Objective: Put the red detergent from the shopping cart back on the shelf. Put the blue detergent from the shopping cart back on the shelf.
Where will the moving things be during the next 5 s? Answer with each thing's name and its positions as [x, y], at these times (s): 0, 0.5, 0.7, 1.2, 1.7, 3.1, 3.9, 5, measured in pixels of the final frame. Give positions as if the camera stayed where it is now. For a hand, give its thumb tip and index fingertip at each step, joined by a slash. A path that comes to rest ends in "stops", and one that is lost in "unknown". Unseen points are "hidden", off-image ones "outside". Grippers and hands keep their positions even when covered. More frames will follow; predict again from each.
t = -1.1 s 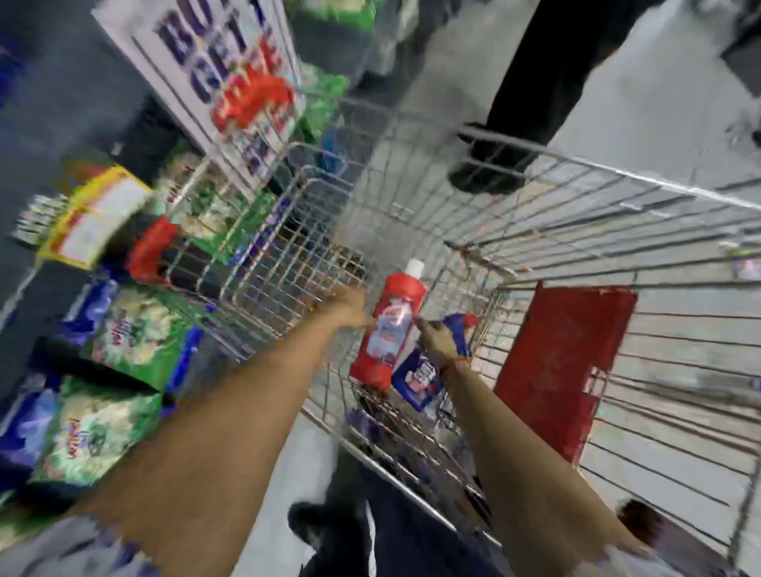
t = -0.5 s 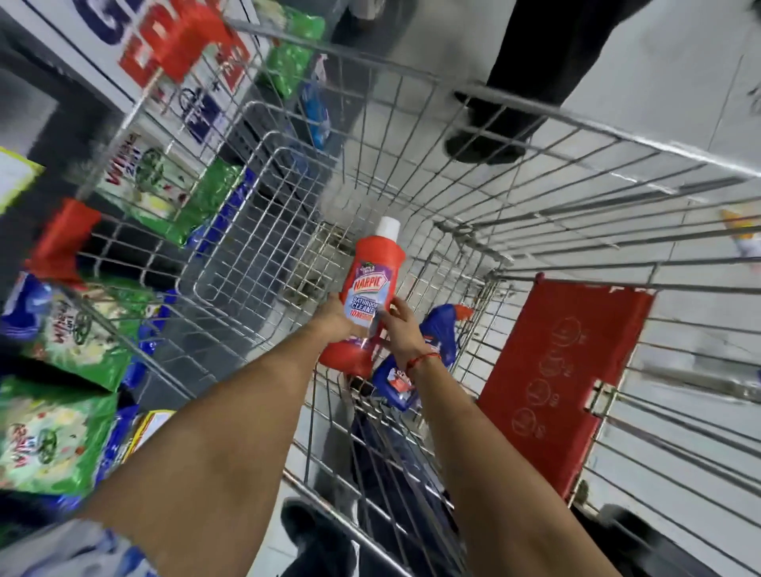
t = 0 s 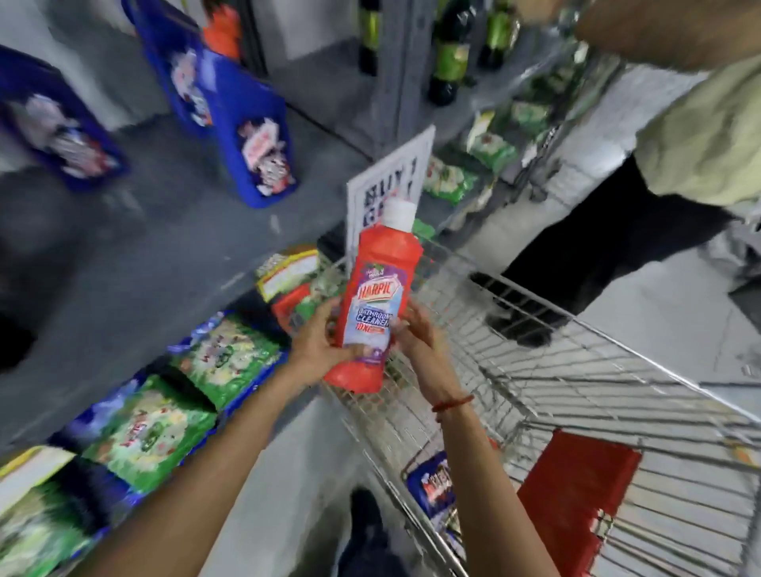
red Harpic bottle with white cap: [376, 300] outside hidden hidden hidden hidden hidden hidden
blue Harpic bottle with orange cap: [440, 479] hidden hidden hidden hidden [444, 470] [352, 294] [93, 220]
left hand: [379, 352]/[352, 309] outside outside outside outside [429, 494]/[423, 468] [355, 353]/[330, 300] [127, 273]/[66, 253]
right hand: [386, 321]/[387, 299] outside outside outside outside [455, 477]/[446, 488] [369, 325]/[371, 306] [122, 236]/[109, 199]

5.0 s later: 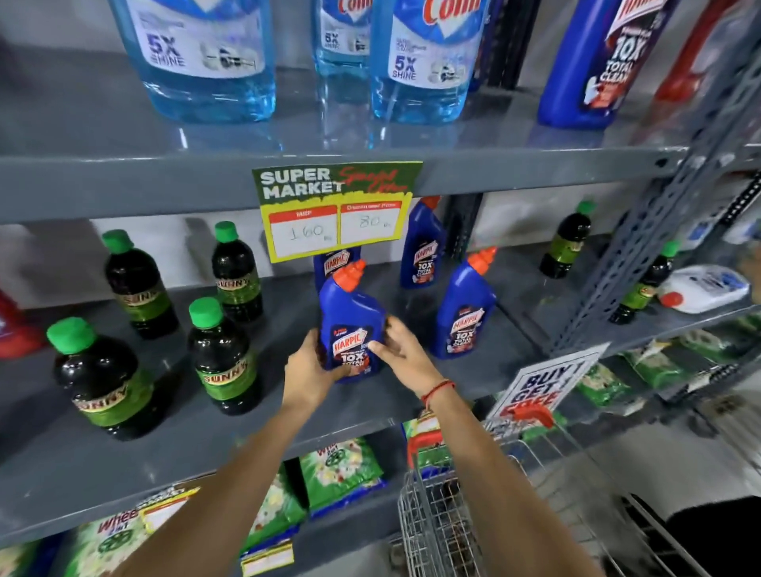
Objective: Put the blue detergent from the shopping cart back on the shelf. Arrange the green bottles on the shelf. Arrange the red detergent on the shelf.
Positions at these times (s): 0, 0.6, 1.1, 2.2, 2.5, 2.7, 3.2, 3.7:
blue Harpic bottle with orange cap: [351, 326] [359, 320] [363, 318] [372, 322] stops
dark Sunny bottle with green cap: [105, 381] [105, 381] [105, 381] [105, 381] [128, 371] [126, 373] [117, 369] [117, 369]
dark Sunny bottle with green cap: [222, 359] [222, 359] [222, 359] [222, 359] [239, 350] [244, 349] [219, 353] [219, 353]
left hand: [357, 369]/[329, 341] [369, 374]/[353, 349] [372, 370]/[354, 349] [154, 425]/[108, 421] [169, 412]/[130, 395] [166, 413]/[134, 391] outside outside
right hand: [368, 345]/[369, 319] [429, 338]/[488, 314] [434, 334]/[486, 319] [230, 415]/[274, 365] [218, 401]/[263, 357] [221, 400]/[263, 361] [1, 474]/[52, 423] outside

